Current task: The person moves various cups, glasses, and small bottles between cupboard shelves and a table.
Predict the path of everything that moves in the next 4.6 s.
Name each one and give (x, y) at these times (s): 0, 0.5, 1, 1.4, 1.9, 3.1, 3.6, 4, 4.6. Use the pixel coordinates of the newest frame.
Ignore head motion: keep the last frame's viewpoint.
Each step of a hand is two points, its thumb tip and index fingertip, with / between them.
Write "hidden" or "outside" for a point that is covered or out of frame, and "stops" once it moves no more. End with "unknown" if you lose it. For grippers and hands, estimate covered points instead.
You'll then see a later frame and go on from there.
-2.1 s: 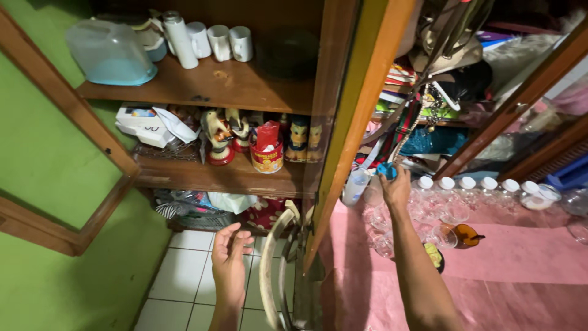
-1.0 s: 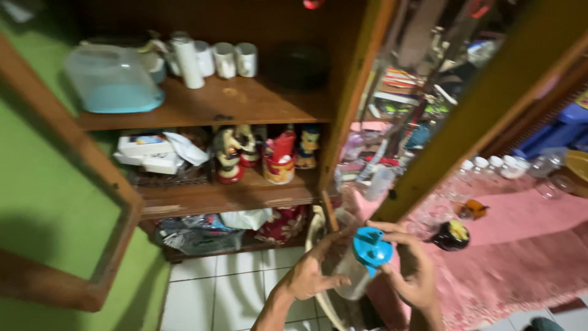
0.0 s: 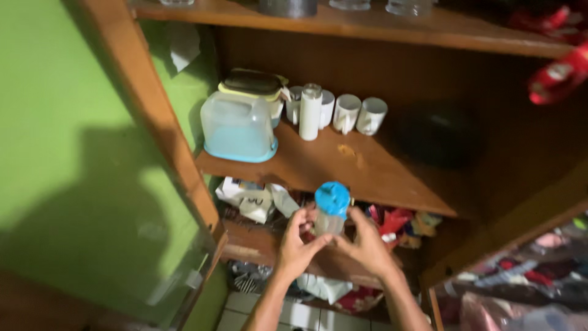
clear bottle with blue lid: (331, 210) (335, 118) (332, 118) (332, 118) (335, 112) stops
left hand: (329, 236)/(314, 208) (301, 177)/(297, 165) (299, 179)/(295, 169) (299, 178)/(295, 169) (300, 179)/(296, 169) outside outside outside outside
right hand: (333, 236)/(342, 205) (334, 143)/(347, 126) (330, 142)/(345, 123) (331, 138)/(347, 118) (334, 144)/(356, 119) outside outside outside outside

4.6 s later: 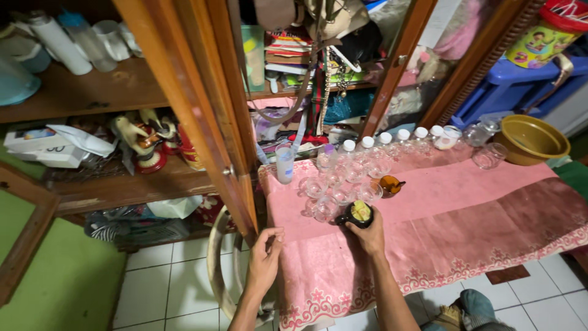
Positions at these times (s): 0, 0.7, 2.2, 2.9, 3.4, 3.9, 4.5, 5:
translucent plastic tumbler with blue print: (285, 165) (285, 165) (163, 266) (87, 173) (129, 66) (145, 61) (132, 60) (138, 62)
left hand: (280, 237)/(282, 232) (247, 248)/(252, 245) (159, 287)/(162, 245) (73, 189)/(55, 163) (71, 121)/(65, 110) (82, 124)/(75, 115) (82, 126)/(79, 119) (81, 126)/(78, 119)
right hand: (347, 224)/(370, 206) (323, 191)/(334, 176) (172, 272)/(169, 258) (83, 196)/(88, 163) (111, 78)/(120, 57) (134, 74)/(143, 58) (123, 73)/(131, 53) (129, 77)/(145, 51)

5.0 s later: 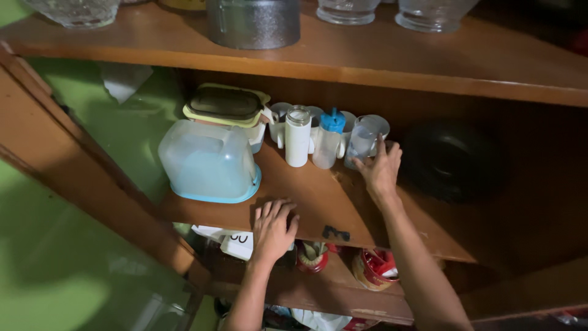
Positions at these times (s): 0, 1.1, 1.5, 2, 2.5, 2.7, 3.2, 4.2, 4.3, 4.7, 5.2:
translucent plastic tumbler with blue print: (361, 145) (355, 131) stops
black mug with yellow contents: outside outside outside outside outside outside outside (306, 270) (298, 226) (281, 163) (274, 159)
left hand: (295, 217)/(292, 205) outside outside outside outside outside outside (221, 322)/(228, 307) (213, 303)/(219, 290) (203, 261)/(207, 251) (205, 254)/(209, 245)
right hand: (350, 163)/(379, 139) outside outside outside outside outside outside (332, 246)/(327, 269) (321, 216)/(314, 236) (297, 165)/(293, 180) (288, 163)/(283, 178)

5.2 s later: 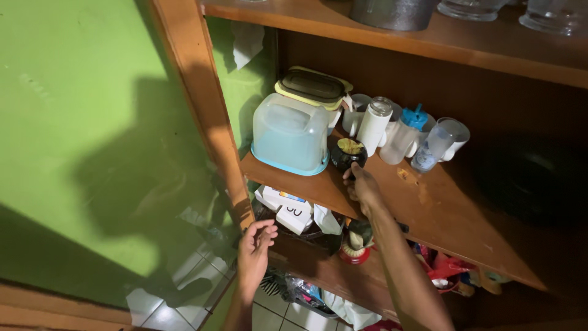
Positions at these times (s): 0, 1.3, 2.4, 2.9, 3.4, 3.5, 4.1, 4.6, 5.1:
left hand: (269, 229)/(272, 223) (311, 309)/(318, 300) outside outside outside outside outside outside outside/(344, 310)
right hand: (356, 164)/(347, 177) (417, 299)/(406, 307) outside outside outside outside outside outside outside

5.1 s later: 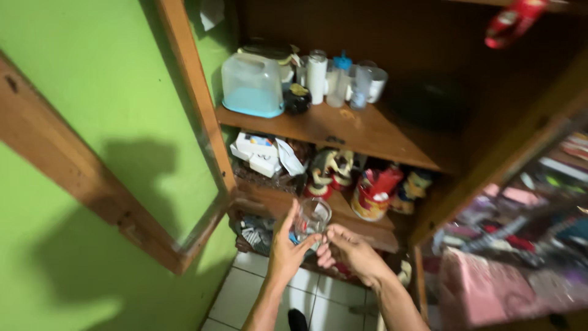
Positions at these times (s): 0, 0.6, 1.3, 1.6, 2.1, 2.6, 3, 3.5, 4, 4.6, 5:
clear glass mug with red logo: (312, 220) (323, 108) (318, 106) (319, 100) stops
clear glass teacup: (494, 292) (494, 292) (494, 292) (494, 292) (494, 292) (494, 292) (494, 292) (494, 292) (494, 292) outside outside
left hand: (318, 237)/(295, 202) (266, 168)/(257, 153) (264, 166)/(256, 152) (264, 172)/(255, 159) (280, 214)/(273, 196) (364, 287)/(366, 276) (426, 322)/(429, 314) outside/(428, 328) outside (400, 326)/(402, 316) (358, 300)/(363, 293)
right hand: (330, 230)/(323, 240) (329, 122)/(325, 127) (320, 120)/(316, 124) (315, 119)/(316, 121) (355, 173)/(351, 170) (446, 312)/(436, 315) outside (498, 305)/(478, 295) (484, 300)/(469, 293) outside outside

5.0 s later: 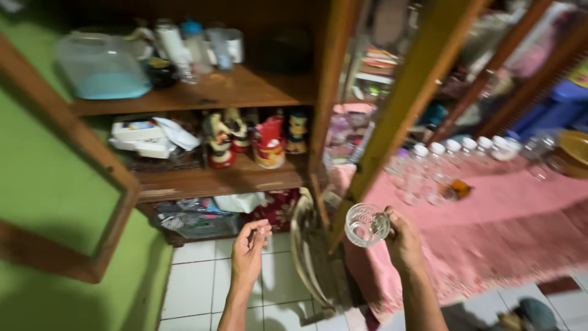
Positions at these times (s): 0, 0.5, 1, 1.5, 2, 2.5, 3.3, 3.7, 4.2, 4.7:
clear glass teacup: (366, 224) (246, 150) (205, 79) (207, 78) (202, 69) stops
clear glass teacup: (411, 196) (411, 196) (411, 196) (411, 196) (411, 196) (411, 196) (411, 196) (402, 195) (395, 205) (389, 212)
left hand: (262, 229)/(266, 223) (182, 198)/(186, 191) (146, 152)/(150, 148) (143, 147)/(147, 145) (132, 160)/(135, 158) (155, 205)/(161, 199) (301, 211)/(307, 208) (331, 214)/(335, 214) (333, 220)/(335, 219) (328, 226)/(330, 224)
right hand: (393, 215)/(390, 226) (275, 149)/(272, 158) (224, 91)/(219, 97) (219, 90)/(218, 94) (219, 86)/(226, 90) (244, 136)/(244, 135) (397, 212)/(392, 224) (408, 204)/(407, 198) (402, 213)/(398, 209) (400, 221)/(404, 213)

